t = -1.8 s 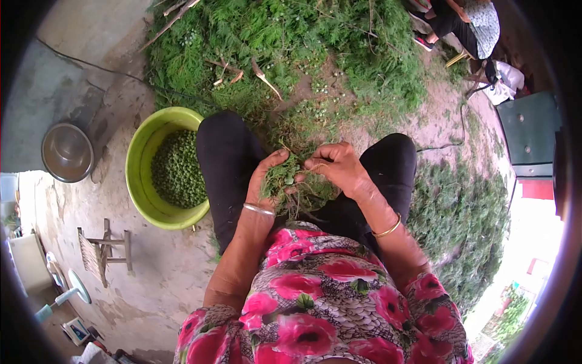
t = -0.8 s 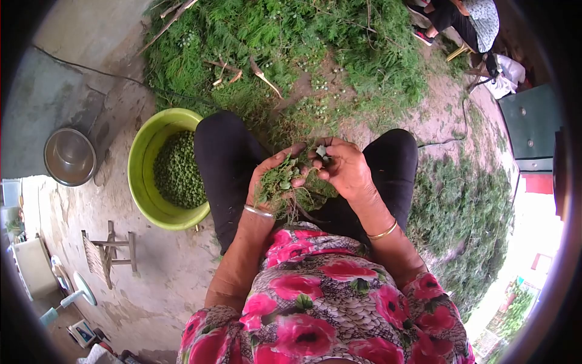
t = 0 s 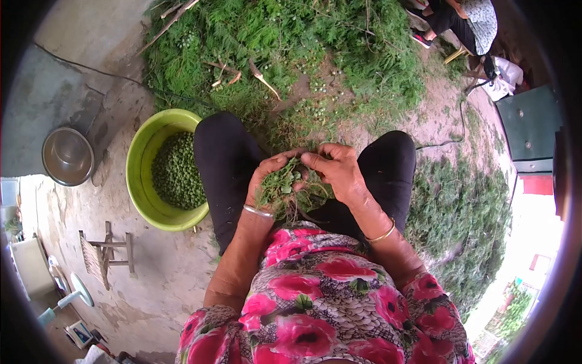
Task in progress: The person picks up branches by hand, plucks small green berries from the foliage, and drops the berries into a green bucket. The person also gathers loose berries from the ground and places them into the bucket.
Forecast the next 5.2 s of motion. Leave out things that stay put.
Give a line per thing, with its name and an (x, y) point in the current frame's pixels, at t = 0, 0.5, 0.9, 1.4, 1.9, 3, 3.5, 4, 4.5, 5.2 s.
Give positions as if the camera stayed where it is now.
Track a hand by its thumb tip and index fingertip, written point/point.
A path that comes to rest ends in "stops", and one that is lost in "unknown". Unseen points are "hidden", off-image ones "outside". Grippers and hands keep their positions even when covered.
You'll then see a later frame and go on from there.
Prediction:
green cypress sprig bunch: (284, 185) (280, 180) (283, 182) (290, 182) (286, 183) (293, 182) (294, 185) stops
handful of small green berries: (317, 157) (315, 156) (313, 169) (322, 161) (330, 153) (319, 164) (318, 156) hidden hidden (322, 159)
left hand: (281, 158)/(305, 151) (277, 151)/(304, 145) (280, 154)/(299, 151) (285, 157)/(297, 157) (288, 164)/(293, 159) (292, 165)/(297, 158) (292, 162)/(293, 155) (298, 167)/(297, 159) (305, 171)/(304, 168) (298, 167)/(299, 166)
right hand: (304, 160)/(303, 163) (318, 148)/(312, 154) (301, 174)/(301, 166) (320, 152)/(314, 153) (331, 140)/(326, 140) (317, 152)/(314, 152) (304, 159)/(306, 152) (321, 170)/(318, 169) (309, 173)/(311, 173) (310, 169)/(309, 165)

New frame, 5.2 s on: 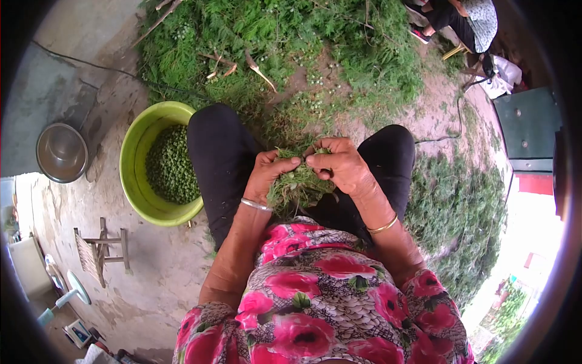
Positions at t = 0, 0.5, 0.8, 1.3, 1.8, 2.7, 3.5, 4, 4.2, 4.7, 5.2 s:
green cypress sprig bunch: (296, 181) (293, 176) (294, 177) (294, 178) (292, 174) (299, 182) (295, 181) (294, 171) (292, 177) (281, 173) (289, 178)
handful of small green berries: (321, 152) (326, 160) (327, 146) (319, 148) (329, 161) (325, 158) (315, 156) (336, 153) (310, 116) hidden hidden
left hand: (295, 160)/(297, 159) (283, 153)/(286, 151) (289, 156)/(290, 153) (297, 161)/(299, 150) (288, 153)/(287, 151) (301, 160)/(300, 155) (293, 155)/(293, 153) (284, 149)/(285, 150) (286, 149)/(288, 149) (268, 147)/(278, 147) (286, 151)/(297, 148)
right hand: (308, 162)/(307, 158) (328, 150)/(322, 150) (325, 147)/(322, 142) (306, 150)/(309, 144) (320, 152)/(320, 149) (313, 165)/(315, 167) (300, 165)/(307, 162) (329, 154)/(328, 147) (301, 123)/(293, 107) (300, 157)/(302, 147) (304, 179)/(305, 167)

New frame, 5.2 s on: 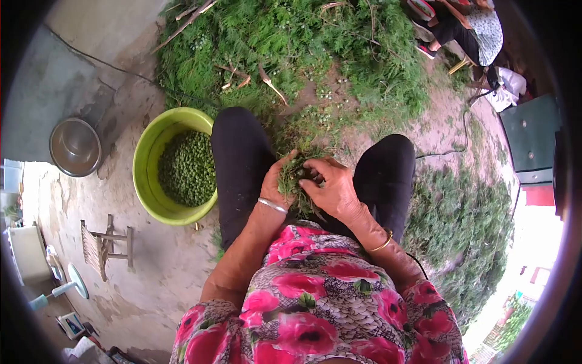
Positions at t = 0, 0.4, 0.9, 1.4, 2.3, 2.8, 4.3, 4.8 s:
green cypress sprig bunch: (294, 177) (300, 179) (300, 182) (291, 185) (298, 189) (306, 186) stops
left hand: (292, 153)/(302, 150) (291, 157)/(302, 150) (294, 157)/(306, 150) (282, 158)/(294, 162) (300, 166)/(295, 165) (301, 157)/(307, 156) (300, 163)/(302, 167) (303, 168)/(303, 168)
right hand: (306, 178)/(308, 167) (323, 180)/(325, 176) (321, 189)/(321, 175) (328, 164)/(320, 160) (322, 164)/(322, 161) (289, 139)/(294, 116) (314, 163)/(313, 151) (329, 153)/(323, 153)

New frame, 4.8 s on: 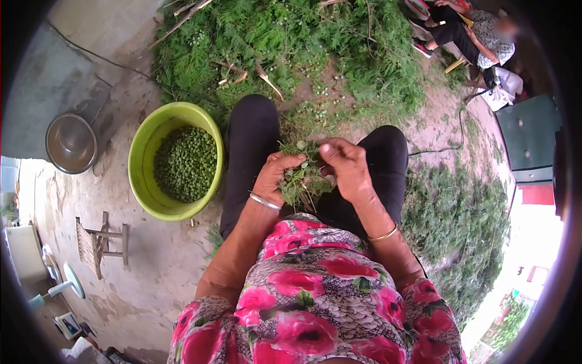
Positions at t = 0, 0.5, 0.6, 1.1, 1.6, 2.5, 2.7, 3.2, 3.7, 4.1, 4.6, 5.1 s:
left hand: (301, 158)/(301, 159) (301, 161)/(296, 162) (303, 162)/(300, 163) (301, 157)/(303, 155) (304, 150)/(309, 154) (300, 146)/(307, 152) (302, 144)/(309, 149) (299, 147)/(307, 152) (308, 163)/(311, 158) (296, 139)/(308, 148) stops
right hand: (327, 143)/(321, 144) (312, 138)/(310, 140) (326, 128)/(319, 132) (312, 159)/(314, 160) (335, 145)/(331, 147) (318, 168)/(318, 168) (300, 186)/(300, 178) (313, 160)/(319, 159) (320, 153)/(320, 156) (336, 157)/(333, 161) (305, 177)/(306, 163) (311, 162)/(311, 153)

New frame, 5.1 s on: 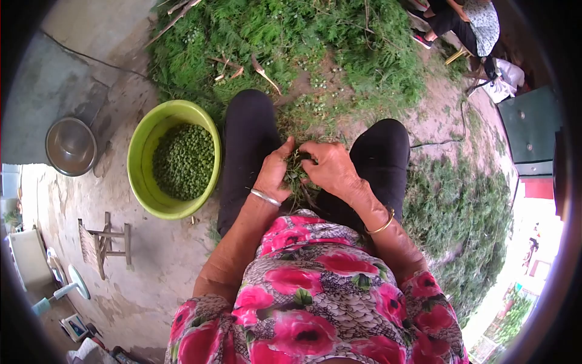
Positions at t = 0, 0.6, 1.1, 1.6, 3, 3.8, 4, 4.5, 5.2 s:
green cypress sprig bunch: (296, 172) (306, 176) (297, 178) (325, 175) hidden (294, 162) (307, 169) (321, 167) (304, 164)
left hand: (290, 138)/(304, 145) (299, 147)/(307, 148) (301, 151)/(308, 154) (336, 153)/(338, 155) (315, 137)/(322, 143) (304, 150)/(308, 147) (311, 142)/(324, 147) (308, 142)/(324, 148) (297, 138)/(320, 144)
right hand: (306, 157)/(306, 149) (315, 152)/(311, 147) (309, 158)/(305, 148) (349, 152)/(347, 151) (347, 168)/(348, 162) (333, 165)/(337, 159) (336, 163)/(340, 161) (363, 163)/(357, 163) (306, 178)/(307, 171)

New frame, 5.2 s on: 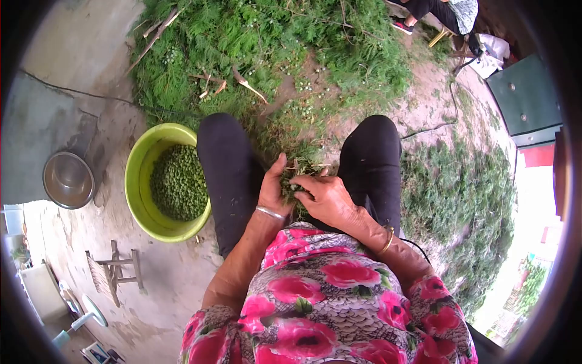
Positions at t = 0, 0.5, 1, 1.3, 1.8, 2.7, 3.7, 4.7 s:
green cypress sprig bunch: (296, 177) (300, 182) (303, 188) (302, 193) (301, 189) (283, 179) (285, 185) (283, 184)
left hand: (285, 152)/(309, 155) (284, 156)/(304, 158) (290, 160)/(305, 163) (302, 166)/(307, 167) (298, 167)/(301, 167) (264, 152)/(288, 148) (259, 155)/(289, 146) (256, 152)/(282, 154)
right hand: (298, 191)/(299, 185) (321, 163)/(317, 162) (325, 164)/(323, 164) (312, 168)/(314, 167) (319, 162)/(319, 161) unknown

